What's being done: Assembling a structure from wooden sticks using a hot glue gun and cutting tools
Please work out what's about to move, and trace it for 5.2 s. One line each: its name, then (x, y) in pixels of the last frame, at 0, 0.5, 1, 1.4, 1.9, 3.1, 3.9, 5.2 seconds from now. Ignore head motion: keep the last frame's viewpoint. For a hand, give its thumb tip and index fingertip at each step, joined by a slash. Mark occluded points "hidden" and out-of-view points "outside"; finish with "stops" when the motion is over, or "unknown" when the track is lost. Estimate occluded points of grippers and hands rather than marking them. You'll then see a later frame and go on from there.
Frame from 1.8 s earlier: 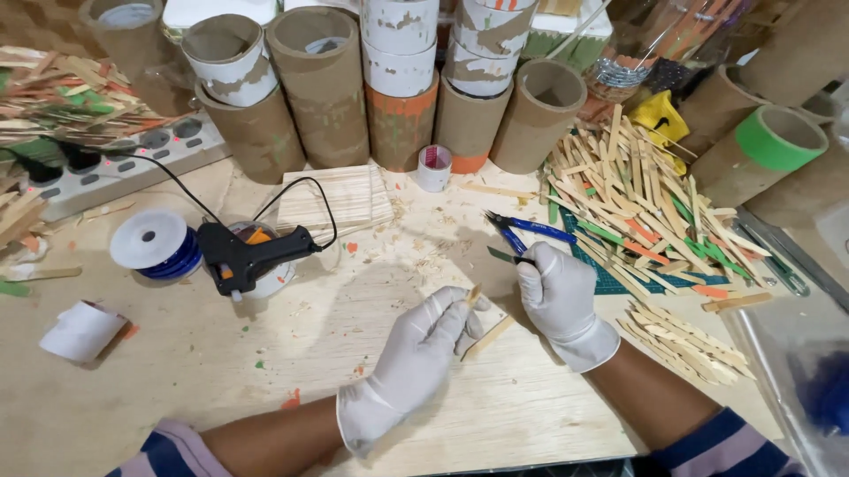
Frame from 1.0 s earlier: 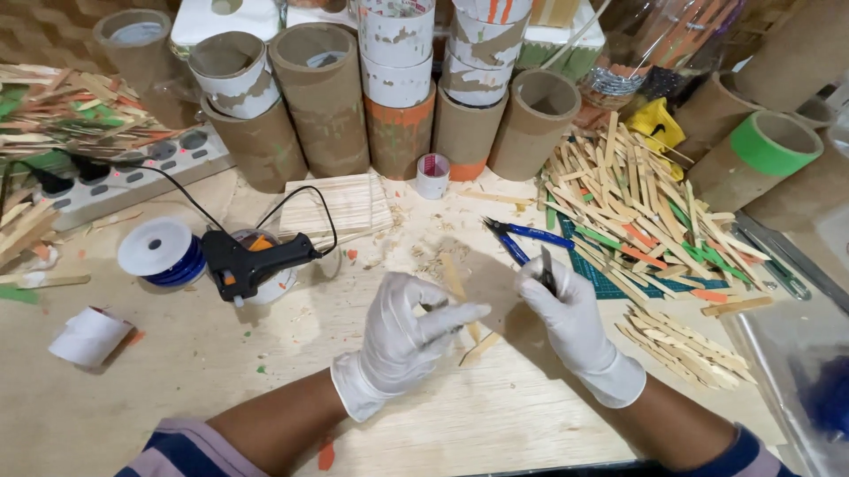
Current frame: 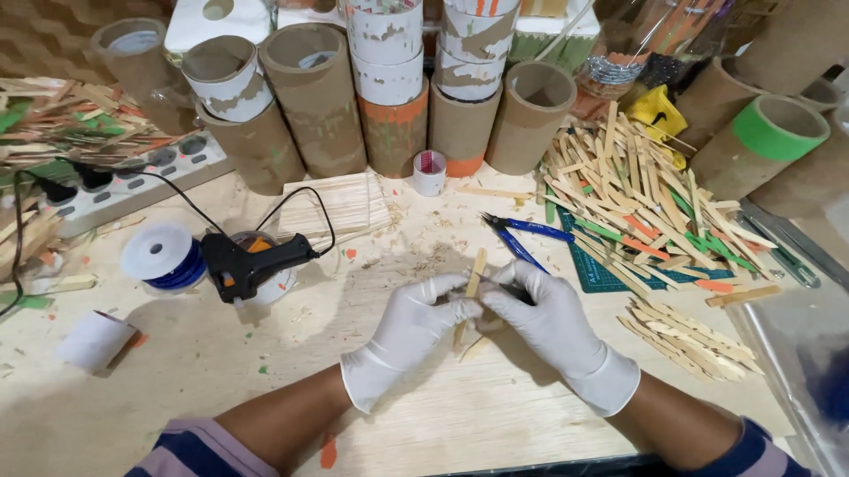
black and yellow utility knife: (515, 290) (507, 280) (500, 291) (513, 309) (580, 217) (493, 297) (533, 261) (505, 315)
wooden stick with a carved tip: (471, 294) (452, 306) (452, 319) (461, 353) (463, 369) (455, 326) (450, 317) (462, 374)
left hand: (483, 307)/(477, 278) (458, 284)/(471, 301) (461, 297)/(460, 323) (474, 339)/(457, 366) (471, 350)/(463, 385) (462, 308)/(473, 319) (458, 315)/(470, 330) (467, 338)/(475, 360)
right hand: (475, 295)/(482, 296) (490, 284)/(505, 285) (489, 297)/(519, 298) (500, 324)/(526, 299) (560, 207)/(580, 226) (485, 307)/(509, 302) (523, 269)/(537, 276) (496, 329)/(513, 306)

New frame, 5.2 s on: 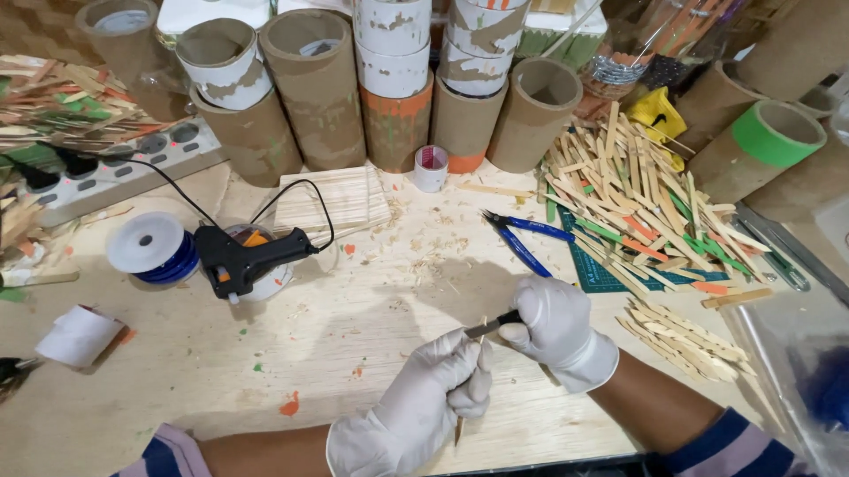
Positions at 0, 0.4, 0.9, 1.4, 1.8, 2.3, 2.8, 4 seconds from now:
black and yellow utility knife: (512, 317) (540, 253) (542, 261) (502, 304) (501, 307) (523, 270) (517, 290) (501, 310)
wooden stick with a carved tip: (470, 376) (476, 363) (461, 330) (458, 331) (454, 347) (444, 327) (453, 322) (461, 341)
left hand: (476, 340)/(483, 363) (490, 361)/(499, 379) (470, 314)/(481, 307) (465, 312)/(482, 322) (464, 323)/(477, 331) (449, 321)/(456, 318) (456, 297)/(480, 306) (467, 320)/(476, 330)
right hand: (505, 331)/(520, 308) (529, 254)/(541, 253) (534, 268)/(538, 277) (493, 314)/(516, 309) (491, 318)/(498, 298) (511, 270)/(510, 258) (511, 295)/(525, 299) (489, 319)/(515, 308)

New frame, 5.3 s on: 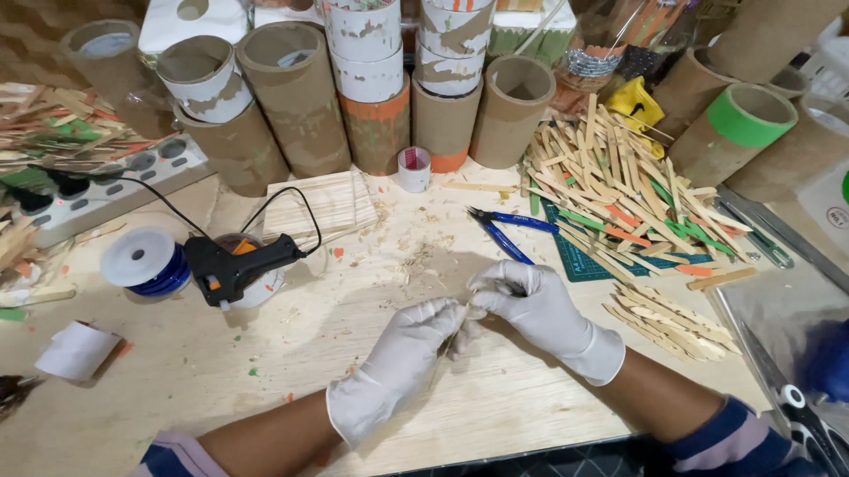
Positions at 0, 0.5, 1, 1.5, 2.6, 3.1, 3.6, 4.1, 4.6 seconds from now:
black and yellow utility knife: (509, 286) (490, 291) (494, 286) (515, 257) (509, 301) (509, 304) (514, 304) (516, 311) (519, 282)
left hand: (461, 308)/(476, 314) (454, 302)/(452, 315) (456, 307)/(467, 319) (464, 321)/(468, 331) (461, 315)/(463, 325) (463, 323)/(470, 330) (458, 321)/(463, 331) (458, 325)/(462, 331) (463, 318)/(465, 328)
right hand: (472, 301)/(472, 281) (480, 295)/(503, 294) (482, 296)/(511, 291) (505, 251)/(516, 268) (481, 304)/(475, 293) (490, 313)/(478, 301) (482, 311)/(473, 300) (478, 313)/(478, 305) (492, 283)/(489, 283)

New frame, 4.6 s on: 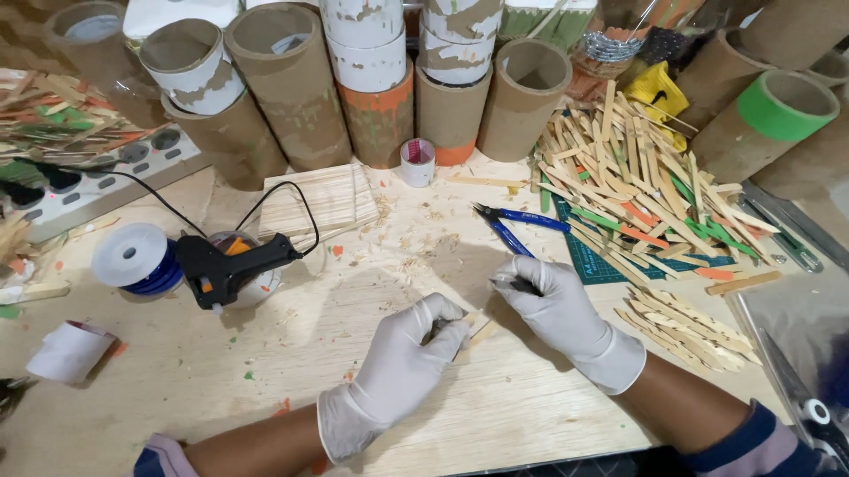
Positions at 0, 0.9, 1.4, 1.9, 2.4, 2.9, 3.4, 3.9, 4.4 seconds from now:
black and yellow utility knife: (525, 285) (521, 289) (497, 297) (494, 309) (525, 267) (493, 306) (493, 312) (508, 269) (521, 289)
wooden stick with a carved tip: (454, 329) (454, 336) (447, 335) (451, 341) (456, 339) (454, 338) (454, 341) (468, 356) (456, 330)
left hand: (465, 324)/(467, 335) (467, 316)/(490, 321) (456, 313)/(460, 317) (455, 332)/(464, 338) (464, 330)/(477, 334) (462, 323)/(471, 326) (461, 329)/(474, 331) (475, 352)/(485, 367) (468, 328)/(466, 339)
right hand: (497, 285)/(493, 286) (488, 298)/(488, 285) (489, 300)/(504, 302) (483, 317)/(502, 302) (519, 264)/(526, 283) (483, 307)/(506, 311) (480, 315)/(499, 309) (498, 276)/(519, 282) (485, 308)/(483, 289)

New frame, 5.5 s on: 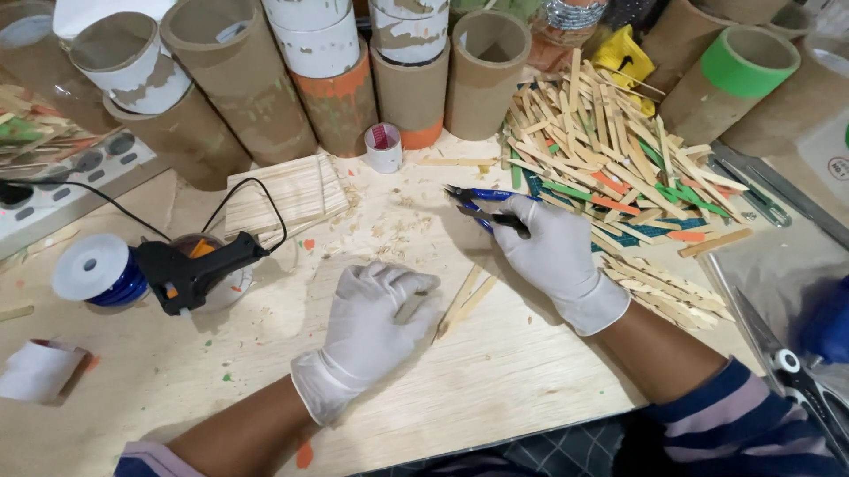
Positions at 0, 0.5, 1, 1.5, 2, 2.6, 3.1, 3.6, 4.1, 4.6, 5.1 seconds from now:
black and yellow utility knife: (512, 223) (523, 189) (510, 194) (538, 216) (538, 216) (538, 216) (538, 216) (540, 194) (540, 187) (575, 163) (579, 160)
black and white scissors: (795, 374) (795, 374) (795, 374) (794, 383) (793, 392) (663, 336) (408, 231) (400, 233) stops
left hand: (437, 302)/(436, 292) (461, 344)/(449, 335) (384, 261)/(388, 234) (365, 254)/(365, 227) (368, 253)/(368, 231) (333, 245)/(330, 220) (341, 246)/(332, 219) (349, 246)/(341, 219) (351, 246)/(346, 217) (353, 245)/(352, 220) (353, 246)/(353, 222)
right hand: (498, 223)/(497, 215) (506, 199)/(518, 182) (500, 203)/(506, 188) (681, 272)/(696, 268) (775, 443)/(803, 437) (652, 389)/(686, 356) (418, 268)/(419, 221) (477, 194)/(485, 183) (532, 188)/(536, 186) (590, 142)/(552, 172) (589, 156)/(564, 179)

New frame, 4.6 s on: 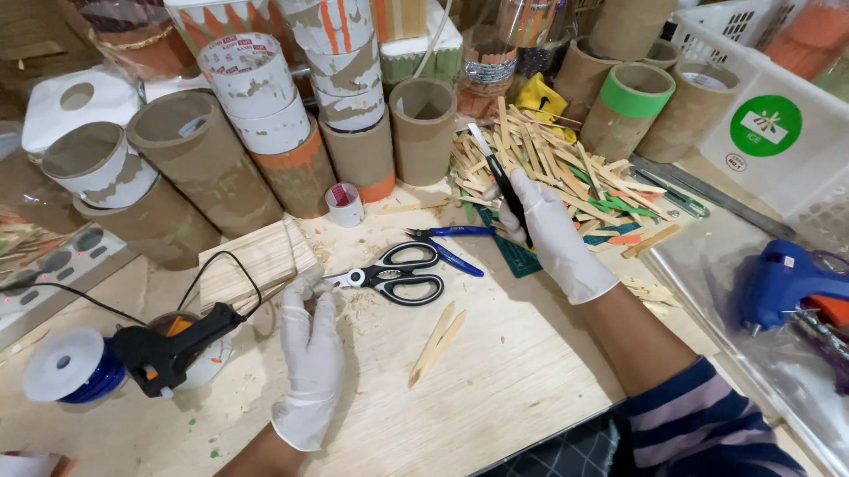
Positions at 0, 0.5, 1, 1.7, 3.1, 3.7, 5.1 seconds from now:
black and yellow utility knife: (507, 189) (512, 187) (515, 187) (507, 186) (669, 219) (634, 237) (683, 275)
left hand: (324, 295)/(320, 272) (324, 296)/(322, 273) (324, 294)/(320, 272) (330, 294)/(320, 274) (335, 300)/(328, 278) (342, 300)/(336, 279) (338, 299)/(335, 280)
right hand: (515, 170)/(490, 200) (520, 182)/(503, 205) (526, 199)/(503, 191) (500, 193)/(496, 188) (690, 241)/(675, 238) (633, 243)/(603, 231) (560, 262)/(562, 256)

